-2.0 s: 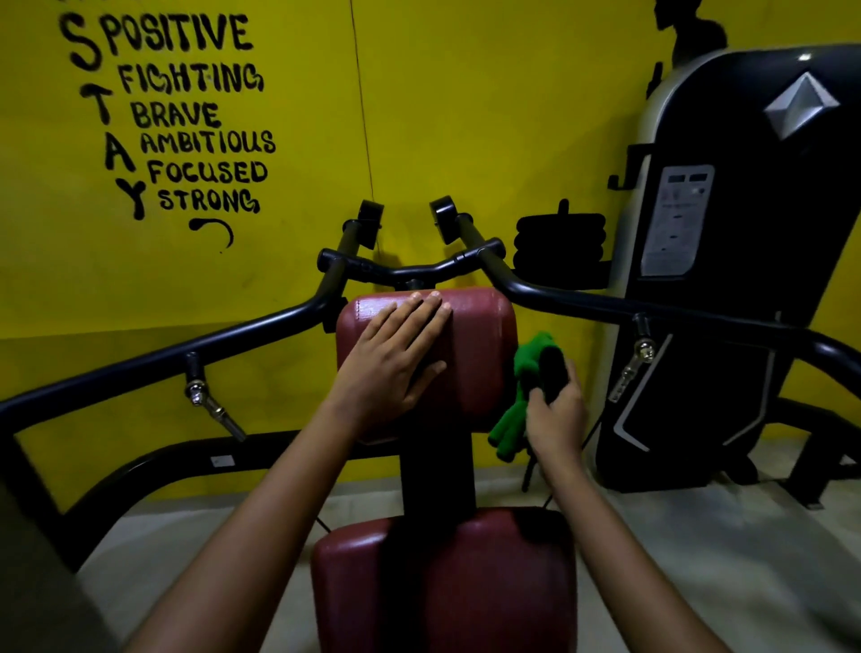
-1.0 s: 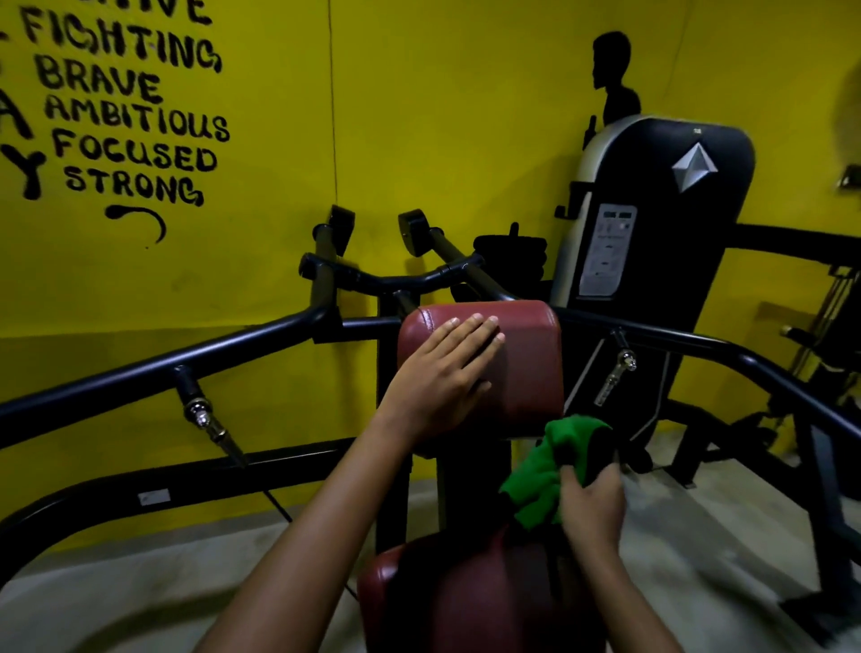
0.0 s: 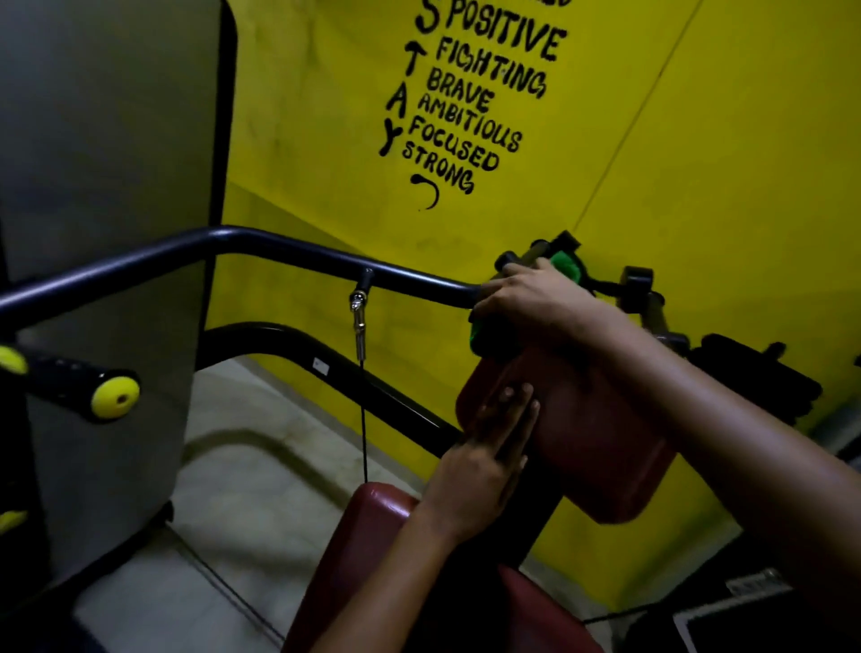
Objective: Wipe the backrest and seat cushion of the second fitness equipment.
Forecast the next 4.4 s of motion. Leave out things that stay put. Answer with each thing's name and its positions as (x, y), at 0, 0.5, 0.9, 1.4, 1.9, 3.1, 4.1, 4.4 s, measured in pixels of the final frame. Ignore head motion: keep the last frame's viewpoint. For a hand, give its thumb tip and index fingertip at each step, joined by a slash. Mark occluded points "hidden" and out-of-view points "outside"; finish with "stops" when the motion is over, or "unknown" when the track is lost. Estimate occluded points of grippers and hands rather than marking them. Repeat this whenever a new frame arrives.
green and black cleaning cloth: (538, 285) (527, 284) (517, 295) (491, 348) (495, 392) (431, 534) outside outside
left hand: (523, 452)/(528, 395) (503, 482)/(511, 420) (474, 552)/(480, 495) (444, 563)/(440, 508) (421, 566)/(429, 511) (347, 563)/(367, 499) (447, 593)/(483, 554) (446, 594)/(481, 553)
right hand: (496, 318)/(465, 301) (490, 323)/(465, 309) (465, 345)/(458, 339) (442, 410)/(425, 396) (464, 474)/(453, 464) (399, 604)/(404, 502) (495, 644)/(564, 619) outside/(512, 650)

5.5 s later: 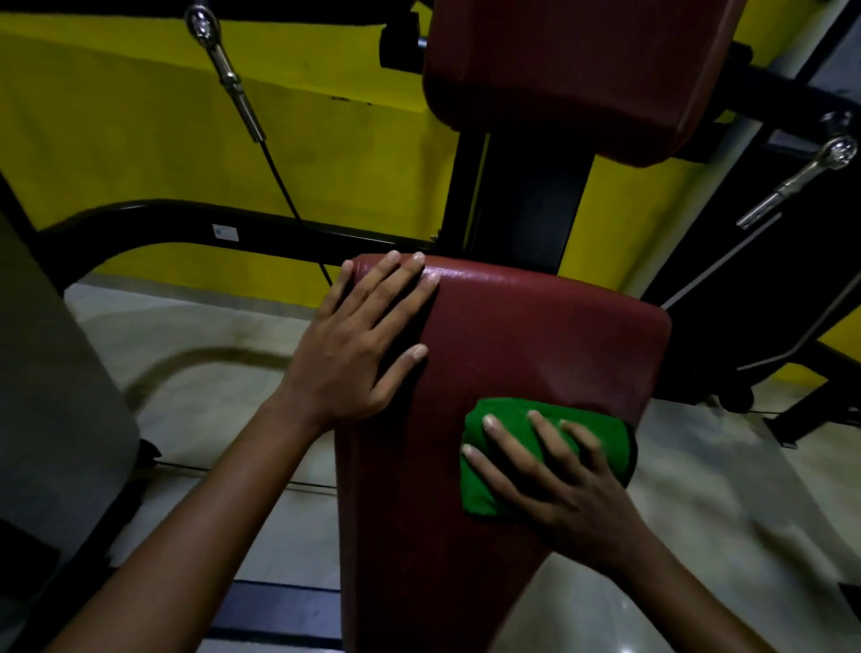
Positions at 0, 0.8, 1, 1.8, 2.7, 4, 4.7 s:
green and black cleaning cloth: (538, 444) (503, 426) (494, 336) (443, 297) (431, 446) (495, 487) (578, 458)
left hand: (422, 339)/(426, 269) (411, 346)/(420, 274) (405, 354)/(407, 279) (377, 433)/(345, 332) (329, 386)/(339, 317) (410, 339)/(418, 268) (425, 361)/(443, 300)
right hand: (514, 464)/(475, 428) (483, 439)/(443, 411) (476, 367)/(453, 300) (432, 344)/(397, 264) (417, 470)/(367, 442) (480, 505)/(436, 494) (559, 454)/(537, 429)

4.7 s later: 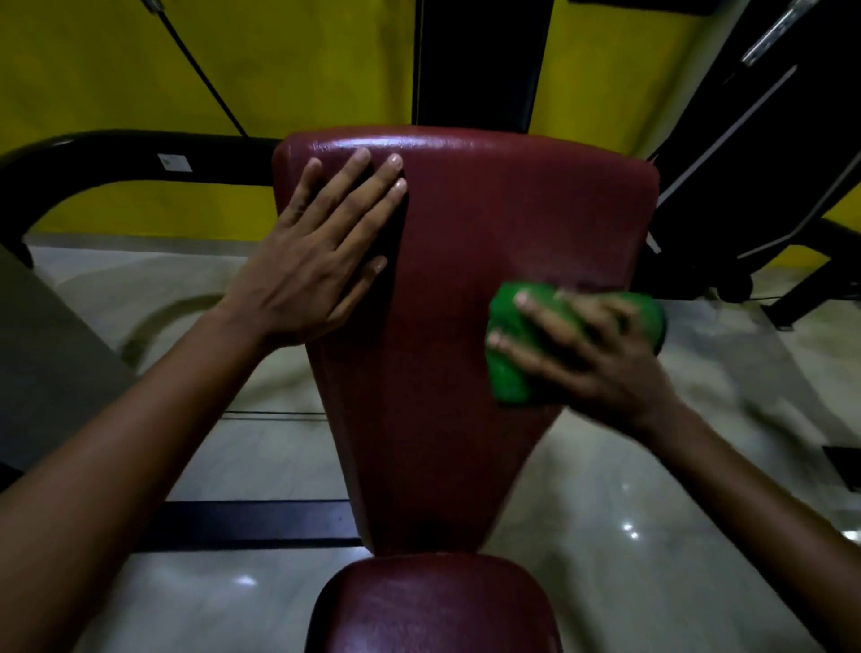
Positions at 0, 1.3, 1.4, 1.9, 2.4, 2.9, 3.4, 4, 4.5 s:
green and black cleaning cloth: (558, 334) (531, 355) (525, 396) (531, 337) (477, 360) (447, 420) (425, 443) (408, 468) (407, 483)
left hand: (381, 246)/(392, 173) (372, 419)/(383, 357) (371, 425)/(381, 363) (369, 463)/(374, 393) (387, 593)/(376, 551) (380, 604)/(372, 584) (390, 621)/(375, 583) stops
right hand: (540, 335)/(512, 307) (515, 366)/(507, 336) (498, 421)/(468, 404) (502, 353)/(517, 307) (464, 382)/(442, 351) (435, 431)/(396, 419) (410, 458)/(366, 449) (400, 487)/(358, 480) (406, 513)/(370, 496)

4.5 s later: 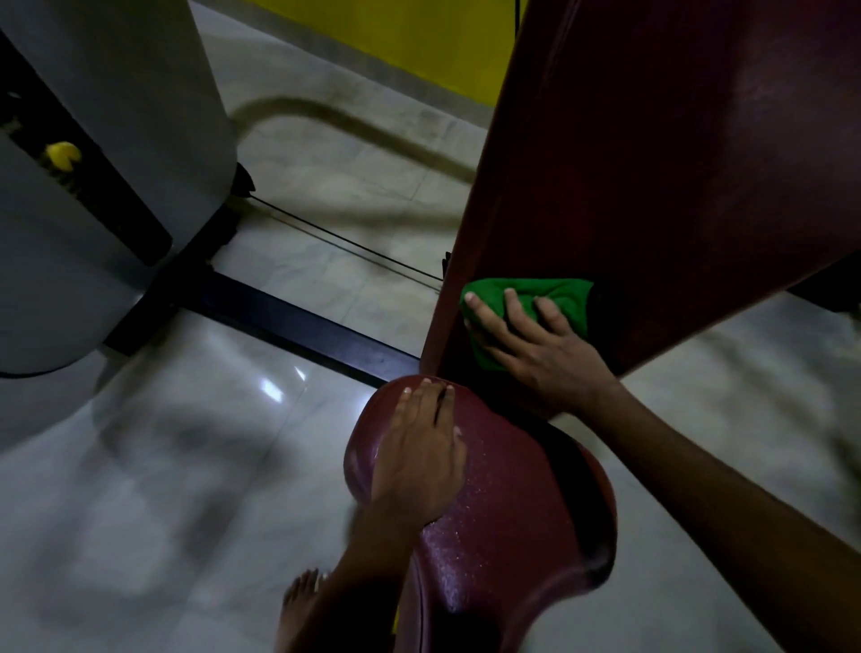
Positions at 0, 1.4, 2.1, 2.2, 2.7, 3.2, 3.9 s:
green and black cleaning cloth: (527, 310) (499, 290) (552, 353) (554, 341) (615, 379) (691, 427) outside
left hand: (453, 431)/(441, 399) (453, 429)/(443, 393) (453, 429)/(443, 392) (453, 428)/(443, 391) (457, 429)/(444, 395) (687, 255)/(772, 154) outside
right hand: (511, 342)/(479, 306) (490, 317)/(460, 281) (536, 384)/(512, 369) (528, 375)/(502, 356) (584, 413)/(555, 395) (692, 416)/(741, 394) outside

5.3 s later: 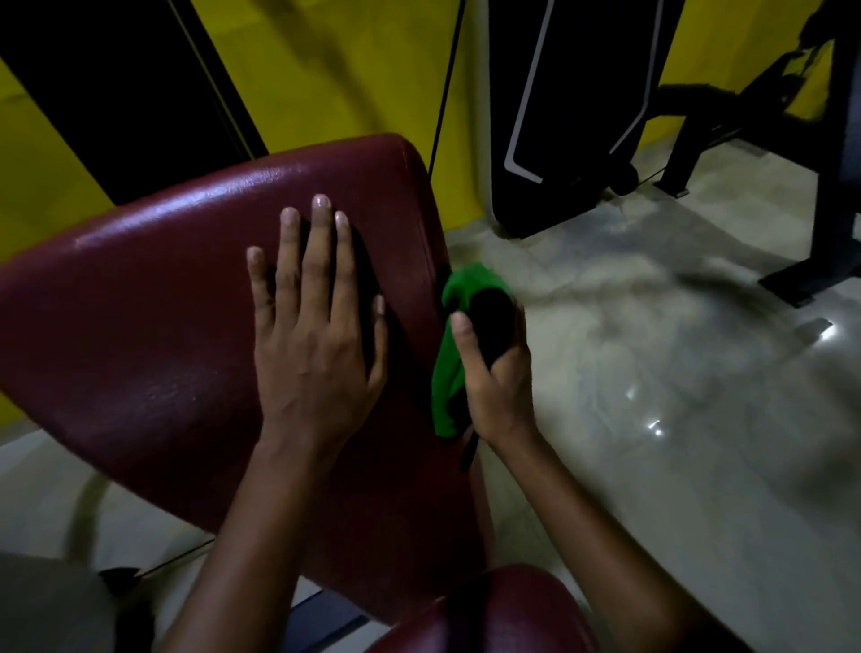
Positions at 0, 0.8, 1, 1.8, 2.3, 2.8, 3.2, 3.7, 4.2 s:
green and black cleaning cloth: (467, 345) (482, 410) (475, 376) (493, 492) (489, 476) (489, 456) (488, 466) (503, 496) (337, 422)
left hand: (369, 293)/(328, 216) (402, 375)/(373, 314) (403, 387)/(381, 327) (412, 421)/(399, 376) (416, 444)/(408, 401) (416, 459)/(412, 421) (416, 469)/(409, 432) (407, 512)/(404, 464) (299, 550)/(250, 482)
right hand: (458, 325)/(473, 300) (480, 364)/(485, 363) (475, 342)/(484, 331) (485, 455)/(481, 451) (488, 450)/(493, 439) (488, 446)/(490, 439) (496, 453)/(494, 437) (504, 472)/(499, 468) (317, 440)/(289, 381)

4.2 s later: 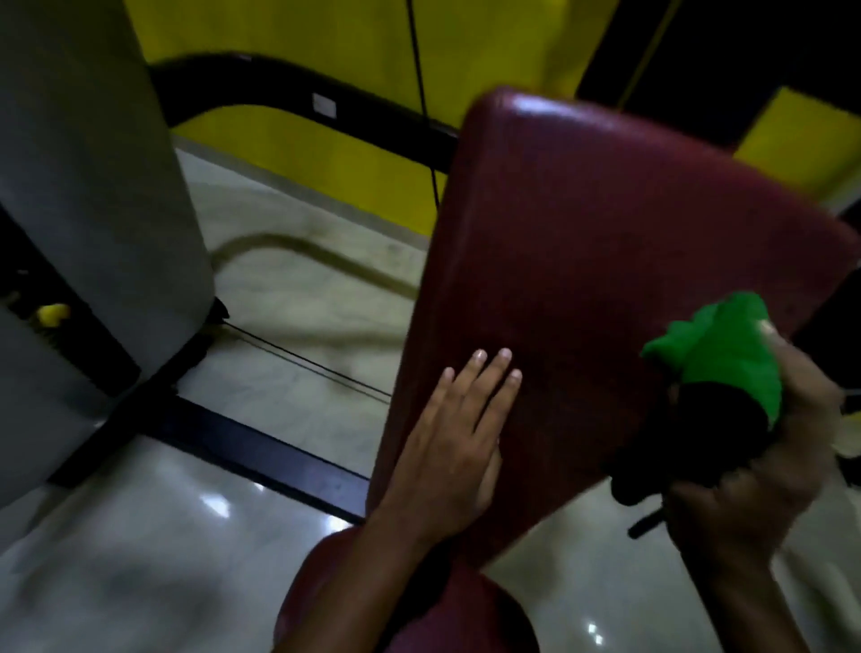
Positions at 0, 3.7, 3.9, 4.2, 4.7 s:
green and black cleaning cloth: (706, 390) hidden (396, 334) (383, 380) (378, 434)

